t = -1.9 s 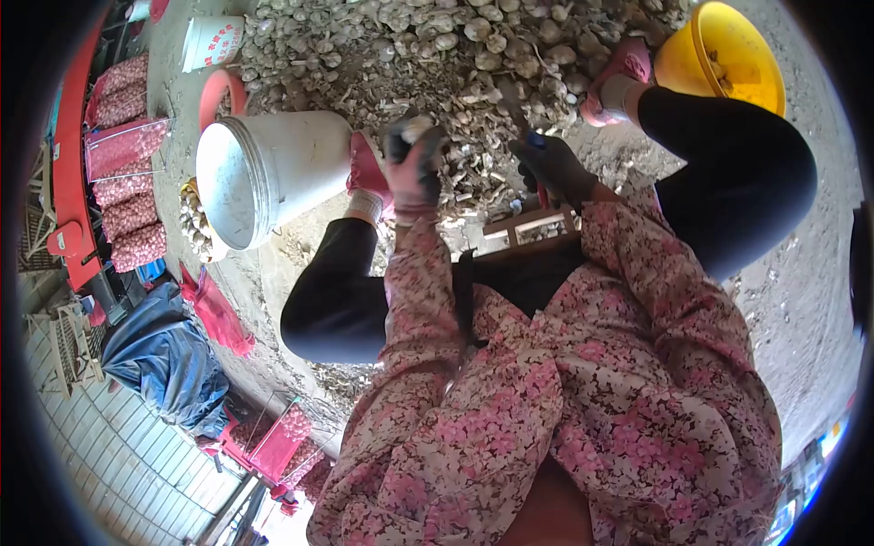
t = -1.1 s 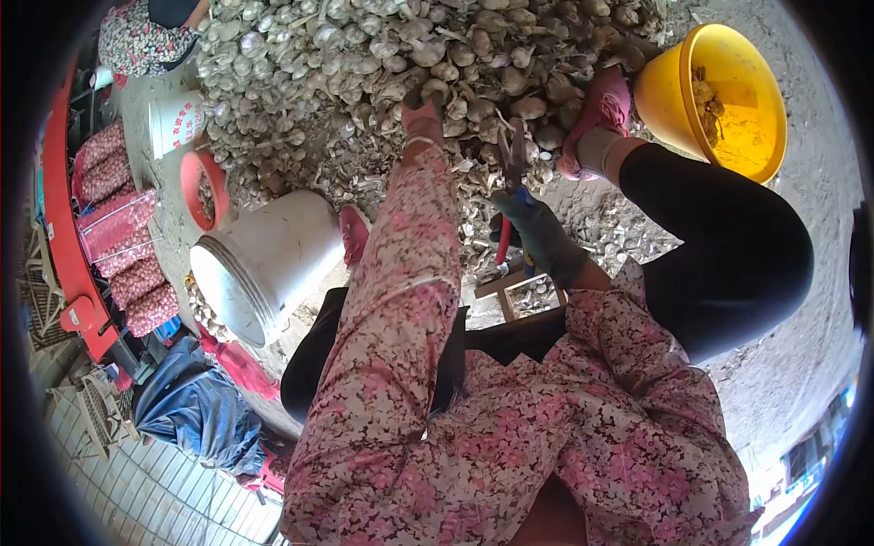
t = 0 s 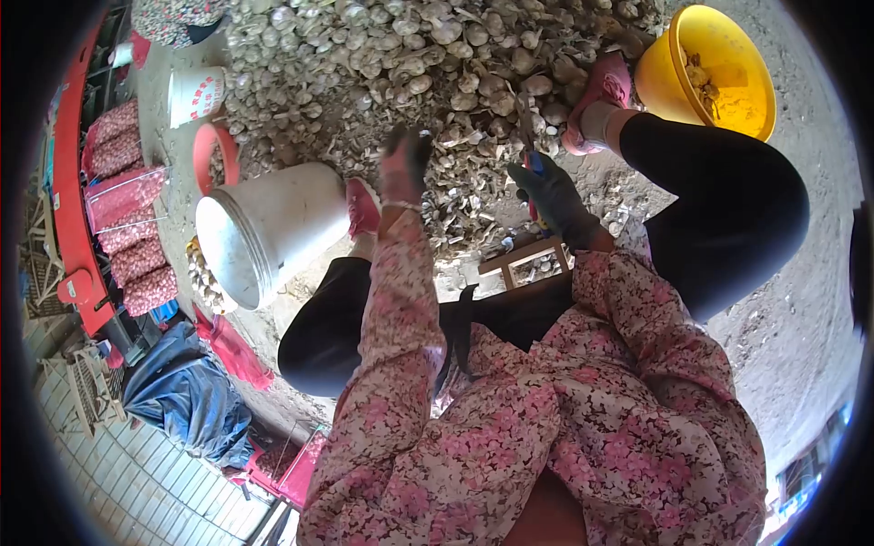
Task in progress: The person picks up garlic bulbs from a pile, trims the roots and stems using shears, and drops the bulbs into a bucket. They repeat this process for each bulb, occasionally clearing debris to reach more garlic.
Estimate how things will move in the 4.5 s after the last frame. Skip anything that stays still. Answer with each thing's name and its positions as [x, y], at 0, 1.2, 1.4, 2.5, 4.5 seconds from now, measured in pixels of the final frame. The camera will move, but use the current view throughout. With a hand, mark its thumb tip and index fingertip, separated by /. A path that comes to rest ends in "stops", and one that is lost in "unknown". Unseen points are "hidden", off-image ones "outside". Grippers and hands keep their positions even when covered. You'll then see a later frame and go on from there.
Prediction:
red and blue handled shears: [530, 153] [497, 185] [497, 185] [537, 128] [519, 196]
left hand: [412, 132]/[408, 124] [460, 170]/[457, 152] [465, 180]/[456, 162] [495, 94]/[470, 90] [341, 202]/[329, 194]
right hand: [511, 165]/[514, 167] [500, 211]/[506, 183] [500, 202]/[505, 190] [525, 143]/[544, 128] [528, 217]/[543, 217]

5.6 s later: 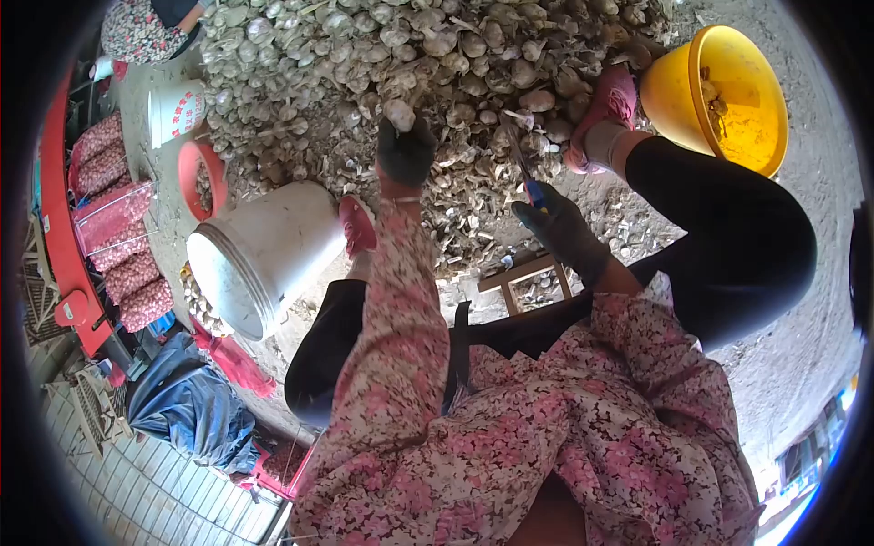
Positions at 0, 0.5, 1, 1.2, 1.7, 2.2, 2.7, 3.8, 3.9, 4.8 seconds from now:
red and blue handled shears: [527, 177] [524, 214] [500, 241] [501, 240] [516, 221] [529, 191] [531, 174] [523, 243] [500, 252] [508, 241]
garlic bulb: [399, 115] [420, 250] [443, 220] [452, 218] [472, 231] hidden hidden hidden hidden hidden
garlic bulb: hidden hidden hidden hidden hidden hidden [461, 113] [431, 237] [442, 234] [450, 233]
left hand: [385, 119]/[395, 107] [408, 258]/[419, 236] [462, 242]/[432, 204] [466, 237]/[439, 201] [489, 251]/[480, 221] [363, 187]/[361, 181] [457, 108]/[446, 107] [447, 252]/[433, 226] [464, 251]/[437, 215] [466, 255]/[449, 219]
right hand: [515, 208]/[524, 192] [509, 252]/[515, 250] [518, 267]/[524, 220] [518, 263]/[523, 218] [521, 232]/[529, 229] [511, 216]/[516, 228] [518, 199]/[520, 203] [508, 268]/[518, 246] [510, 272]/[521, 238] [519, 258]/[522, 229]

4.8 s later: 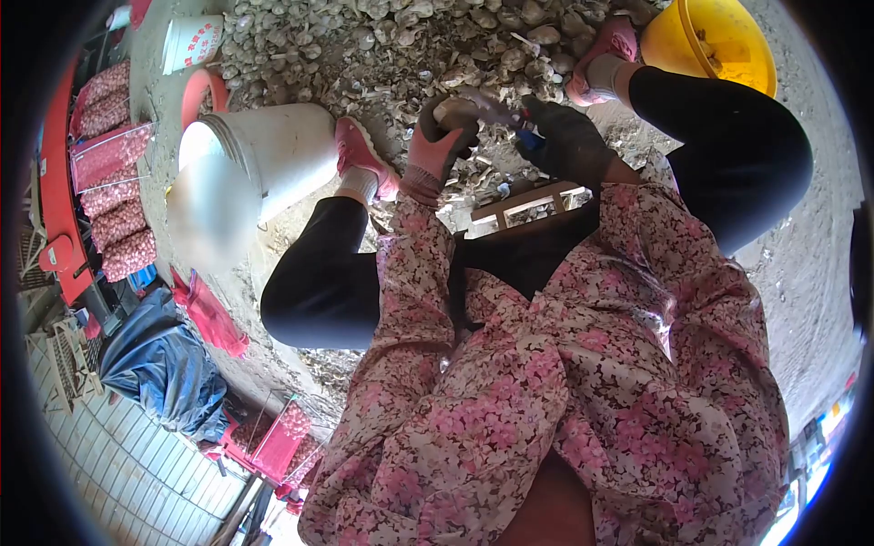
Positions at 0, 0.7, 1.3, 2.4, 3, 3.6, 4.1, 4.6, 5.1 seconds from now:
red and blue handled shears: [513, 121] [519, 133] [561, 97] [551, 105] [546, 108] [555, 117] [549, 93] [539, 90] [513, 103]
garlic bulb: [455, 112] [475, 121] hidden hidden hidden hidden hidden hidden hidden
garlic bulb: hidden hidden hidden [471, 81] [502, 75] [523, 71] hidden hidden hidden
left hand: [469, 132]/[454, 101] [489, 135]/[466, 105] [452, 66]/[447, 60] [457, 88]/[472, 77] [525, 96]/[499, 66] [539, 94]/[524, 61] [368, 88]/[367, 81] [456, 73]/[452, 70] [477, 87]/[467, 65]
right hand: [524, 139]/[528, 112] [533, 146]/[542, 138] [542, 103]/[540, 120] [526, 131]/[530, 139] [554, 137]/[571, 94] [562, 131]/[569, 135] [550, 89]/[537, 116] [522, 108]/[533, 113] [518, 126]/[532, 94]

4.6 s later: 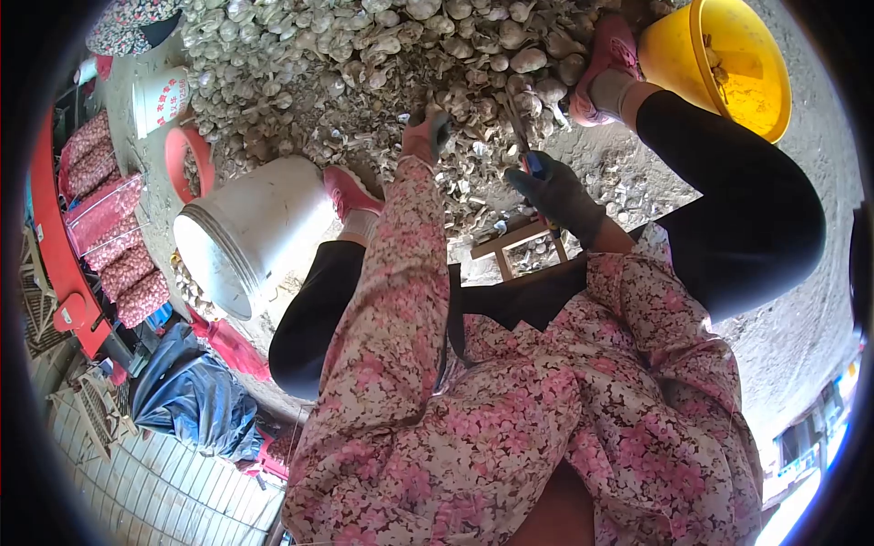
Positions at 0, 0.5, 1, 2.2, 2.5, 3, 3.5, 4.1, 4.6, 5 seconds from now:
red and blue handled shears: [526, 147] [498, 178] [495, 206] [554, 191] [564, 139] [528, 157] [503, 205] [553, 170] [597, 134] [544, 147]
garlic bulb: [440, 104] [442, 160] [436, 183] hidden hidden hidden hidden hidden hidden hidden
garlic bulb: hidden hidden hidden hidden [482, 104] [453, 112] [452, 158] [461, 184] [477, 185] [488, 186]
left hand: [437, 112]/[432, 107] [458, 168]/[444, 140] [457, 194]/[417, 168] [351, 157]/[350, 155] [491, 108]/[469, 99] [443, 127]/[448, 106] [440, 188]/[432, 160] [414, 160]/[451, 145] [541, 105]/[503, 106] [493, 133]/[476, 101]
right hand: [509, 175]/[522, 171] [505, 204]/[518, 163] [506, 226]/[516, 180] [554, 219]/[567, 213] [550, 168]/[561, 164] [524, 189]/[545, 151] [495, 245]/[511, 202] [529, 188]/[532, 197] [576, 146]/[572, 145] [550, 175]/[570, 129]

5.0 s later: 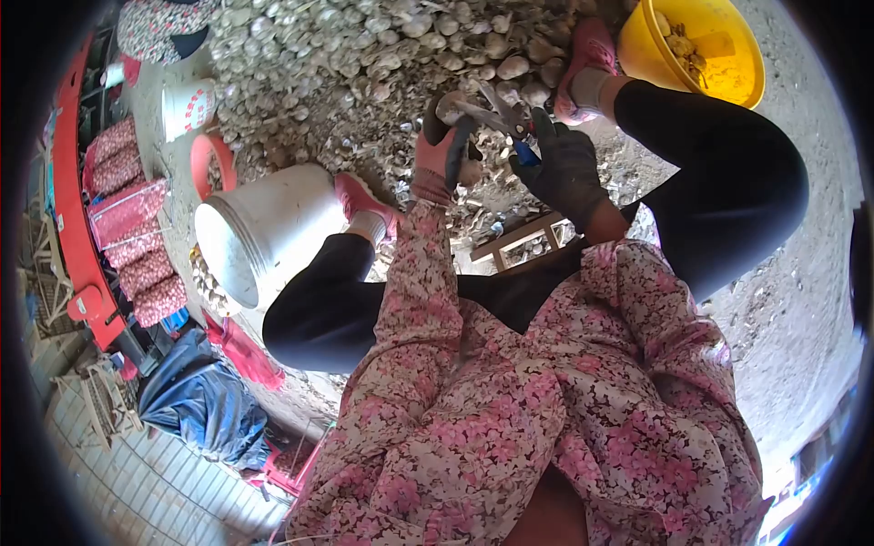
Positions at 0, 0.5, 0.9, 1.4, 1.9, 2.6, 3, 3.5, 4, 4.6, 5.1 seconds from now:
red and blue handled shears: [513, 131] [493, 183] [492, 174] [496, 172] [486, 166] [476, 148] [461, 140] [449, 138] [465, 175] [477, 184] [497, 152]
garlic bulb: [468, 172] [445, 229] [452, 219] [407, 207] [424, 217] hidden hidden hidden hidden hidden hidden
garlic bulb: [452, 108] [442, 174] [443, 171] [375, 155] [392, 171] hidden hidden hidden hidden hidden hidden
garlic bulb: hidden hidden hidden hidden hidden hidden hidden [369, 121] [410, 165] [423, 184] [416, 208]
left hand: [468, 123]/[456, 99] [460, 191]/[438, 161] [462, 181]/[453, 172] [369, 172]/[375, 179] [383, 192]/[389, 184] [204, 249]/[206, 229] [345, 90]/[333, 87] [372, 127]/[366, 116] [434, 175]/[400, 148] [439, 190]/[436, 189] [414, 231]/[419, 198]
right hand: [521, 156]/[537, 114] [503, 197]/[507, 181] [507, 183]/[505, 172] [480, 195]/[492, 171] [472, 186]/[478, 194] [468, 149]/[464, 167] [456, 151]/[457, 172] [457, 158]/[463, 123] [470, 196]/[479, 165] [492, 195]/[493, 184] [485, 174]/[496, 160]

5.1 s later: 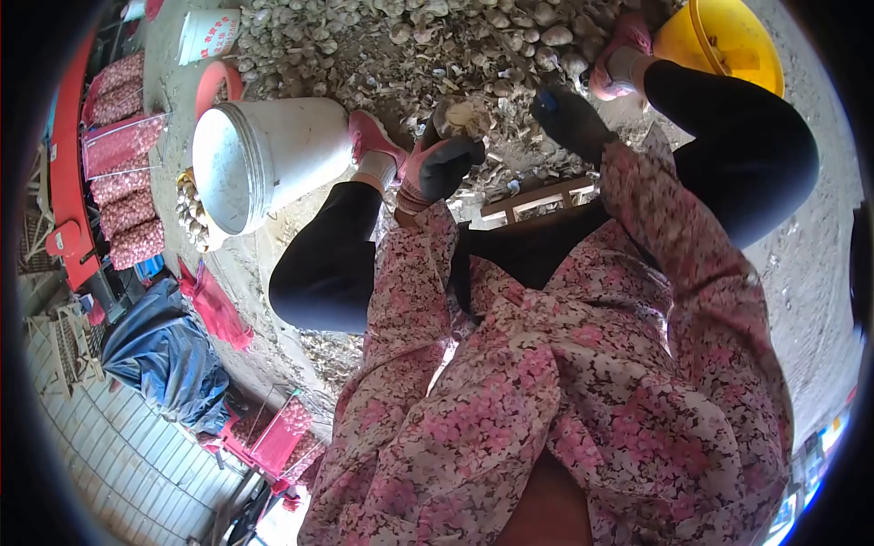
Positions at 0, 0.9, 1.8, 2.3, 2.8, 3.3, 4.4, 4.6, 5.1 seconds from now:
red and blue handled shears: [544, 96] [517, 92] [509, 92] [498, 92] [515, 108] [518, 124] [522, 88] [520, 78] [516, 90]
garlic bulb: [466, 119] [237, 132] hidden hidden hidden hidden hidden hidden hidden
garlic bulb: hidden hidden [424, 53] [447, 72] [475, 96] [429, 78] hidden hidden hidden
garlic bulb: hidden hidden hidden hidden hidden hidden hidden [463, 50] [474, 72]
left hand: [459, 140]/[469, 111] [229, 166]/[227, 122] [425, 62]/[416, 57] [465, 90]/[437, 52] [494, 117]/[473, 81] [430, 89]/[440, 71] [466, 69]/[447, 60] [468, 49]/[465, 47] [488, 85]/[468, 63]
right hand: [528, 113]/[540, 103] [502, 110]/[509, 126] [494, 102]/[500, 115] [508, 113]/[520, 80] [525, 126]/[530, 118] [505, 147]/[519, 130] [508, 108]/[519, 111] [511, 96]/[527, 92] [526, 114]/[541, 82]

